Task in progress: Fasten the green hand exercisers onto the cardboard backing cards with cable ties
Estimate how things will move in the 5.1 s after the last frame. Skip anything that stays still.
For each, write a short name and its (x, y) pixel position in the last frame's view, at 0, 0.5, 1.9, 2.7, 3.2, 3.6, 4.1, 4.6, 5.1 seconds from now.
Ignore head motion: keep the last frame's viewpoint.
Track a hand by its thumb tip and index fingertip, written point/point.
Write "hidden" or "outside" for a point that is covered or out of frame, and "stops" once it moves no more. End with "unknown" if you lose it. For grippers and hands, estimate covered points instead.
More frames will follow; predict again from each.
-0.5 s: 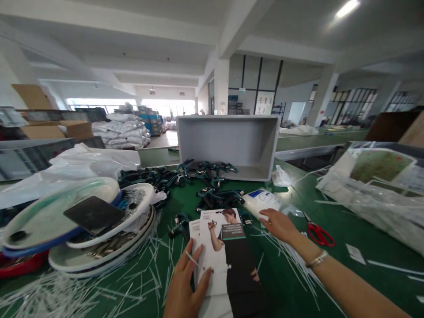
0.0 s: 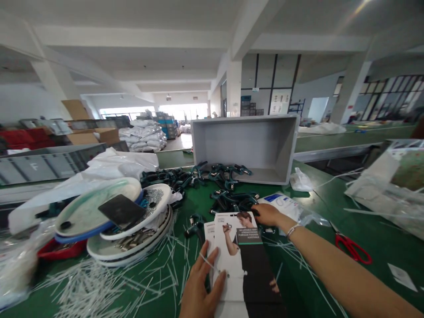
printed backing card: (242, 261) (238, 266) (235, 268) (235, 268) (231, 276) (226, 274) (215, 281) stops
green hand exerciser: (255, 216) (238, 206) (234, 252) (235, 255) (231, 263) (228, 253) (232, 252) (229, 258) (223, 255)
white cable tie: (208, 262) (208, 262) (208, 262) (208, 262) hidden hidden hidden hidden (214, 275)
left hand: (220, 272)/(217, 249) (219, 274)/(216, 250) (234, 236)/(237, 236) (234, 245)/(238, 241) (231, 238)/(239, 241) (228, 248)/(230, 239) (235, 249)/(234, 244) (198, 247)/(198, 242) (211, 271)/(214, 269)
right hand: (257, 215)/(255, 211) (241, 212)/(241, 206) (232, 243)/(236, 253) (233, 246)/(243, 252) (228, 242)/(228, 245) (232, 243)/(231, 249) (240, 259)/(238, 266) (250, 292)/(244, 291) (224, 303)/(221, 310)

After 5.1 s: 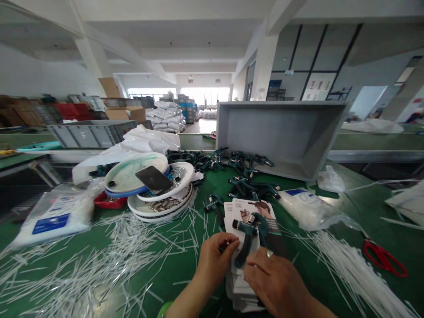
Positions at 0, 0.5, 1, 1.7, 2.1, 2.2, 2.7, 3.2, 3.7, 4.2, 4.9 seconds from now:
printed backing card: (255, 238) (255, 238) (255, 238) (262, 240) (262, 234) (262, 234) (275, 219) (284, 226) (273, 236) (257, 215) (259, 220)
green hand exerciser: (253, 232) (253, 232) (253, 232) (252, 226) (254, 214) (254, 213) (265, 216) (271, 218) (264, 221) (251, 205) (255, 213)
stack of printed backing cards: (244, 284) (244, 284) (244, 284) (244, 284) (244, 284) (244, 284) (244, 284) (244, 284) (257, 276) (245, 245) (252, 261)
white cable tie: (237, 246) (248, 242) (247, 239) (258, 239) (251, 225) (252, 226) (268, 235) (276, 234) (262, 243) (253, 227) (256, 230)
left hand: (236, 242)/(238, 241) (236, 243)/(245, 233) (240, 244)/(247, 236) (250, 243)/(253, 244) (245, 239)/(243, 230) (244, 236)/(243, 231) (254, 230)/(245, 232) (255, 230)/(248, 233) (247, 241)/(234, 222) (238, 225)/(225, 206) (239, 238)/(225, 219)
right hand: (250, 268)/(246, 273) (254, 245)/(249, 244) (254, 245)/(248, 245) (262, 235)/(259, 241) (257, 220)/(253, 223) (255, 221)/(252, 225) (266, 241)/(265, 247) (274, 252)/(272, 256) outside/(295, 251) (265, 266)/(269, 228) (286, 275)/(285, 236)

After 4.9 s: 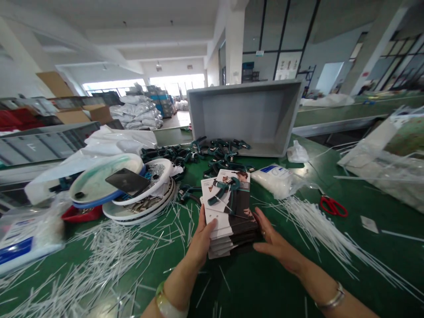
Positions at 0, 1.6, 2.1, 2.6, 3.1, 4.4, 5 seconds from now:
printed backing card: (229, 196) (228, 200) (235, 207) (235, 203) (232, 203) stops
green hand exerciser: (227, 191) (225, 196) (229, 200) (230, 197) (229, 196) (229, 196) (225, 197)
red-handled scissors: (331, 204) (331, 204) (331, 204) (328, 199) (334, 196) (247, 206) (244, 204)
white cable tie: (225, 205) (227, 213) (233, 217) stops
left hand: (214, 216)/(203, 203) (220, 221)/(206, 206) (217, 217)/(212, 203) (228, 204)/(229, 207) (225, 198)/(228, 204) (220, 197)/(222, 202) (217, 212)/(218, 213)

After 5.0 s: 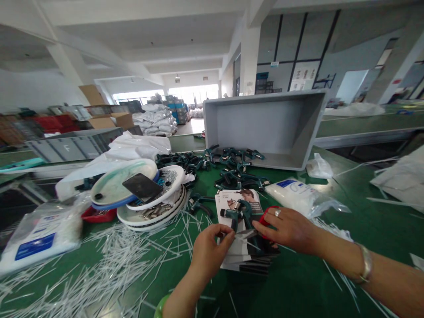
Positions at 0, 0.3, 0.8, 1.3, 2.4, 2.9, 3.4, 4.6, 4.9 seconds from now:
printed backing card: (244, 225) (244, 225) (243, 225) (245, 226) (163, 260) stops
green hand exerciser: (240, 217) (240, 218) (239, 218) (242, 220) (156, 264) stops
red-handled scissors: (261, 226) (259, 227) (250, 213) (257, 227) (309, 243) stops
printed backing card: hidden hidden hidden hidden (244, 227) (244, 227) (241, 216) (240, 217) (243, 221)
white cable tie: hidden hidden hidden hidden hidden hidden (333, 197) (263, 217) (248, 214)
right hand: (268, 228)/(254, 225) (264, 230)/(251, 226) (255, 218)/(245, 220) (261, 226)/(253, 226) (329, 229)/(332, 234) (344, 230)/(345, 244) (323, 200)/(322, 204) (263, 220)/(258, 217) (257, 221)/(252, 218)

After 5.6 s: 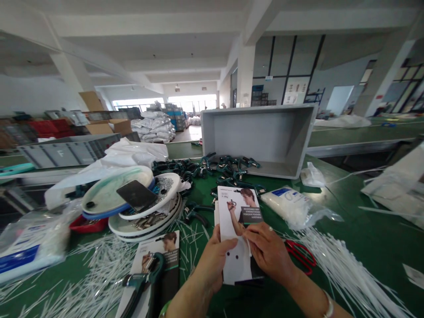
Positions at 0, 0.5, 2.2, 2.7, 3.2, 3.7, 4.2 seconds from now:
printed backing card: (241, 234) (236, 225) hidden (213, 239) (241, 238) (240, 231) hidden
white cable tie: (241, 229) (243, 230) (209, 220) (214, 222) (232, 217) (246, 213) hidden
left hand: (239, 241)/(231, 224) (235, 232)/(223, 221) unknown
right hand: (250, 240)/(241, 236) (244, 233)/(247, 244) (232, 233)/(225, 242) (235, 232)/(225, 236) (260, 217)/(253, 205) (249, 215)/(247, 214) (307, 253)/(302, 250)

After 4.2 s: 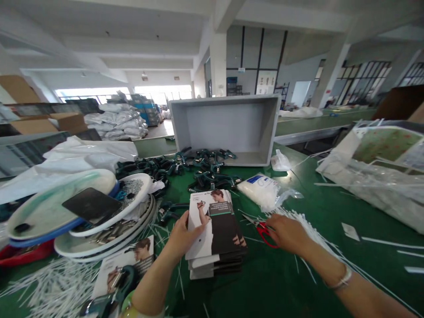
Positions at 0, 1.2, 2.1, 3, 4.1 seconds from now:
printed backing card: hidden (212, 225) (203, 229) (209, 233) (203, 215)
white cable tie: hidden (211, 198) (198, 208) (205, 210) hidden
white cable tie: hidden (285, 211) (220, 229) (225, 234) (192, 226)
right hand: (275, 231)/(271, 229) (286, 215)/(286, 221) (212, 230)/(218, 228) (216, 237)/(222, 243) (210, 242)/(206, 224)

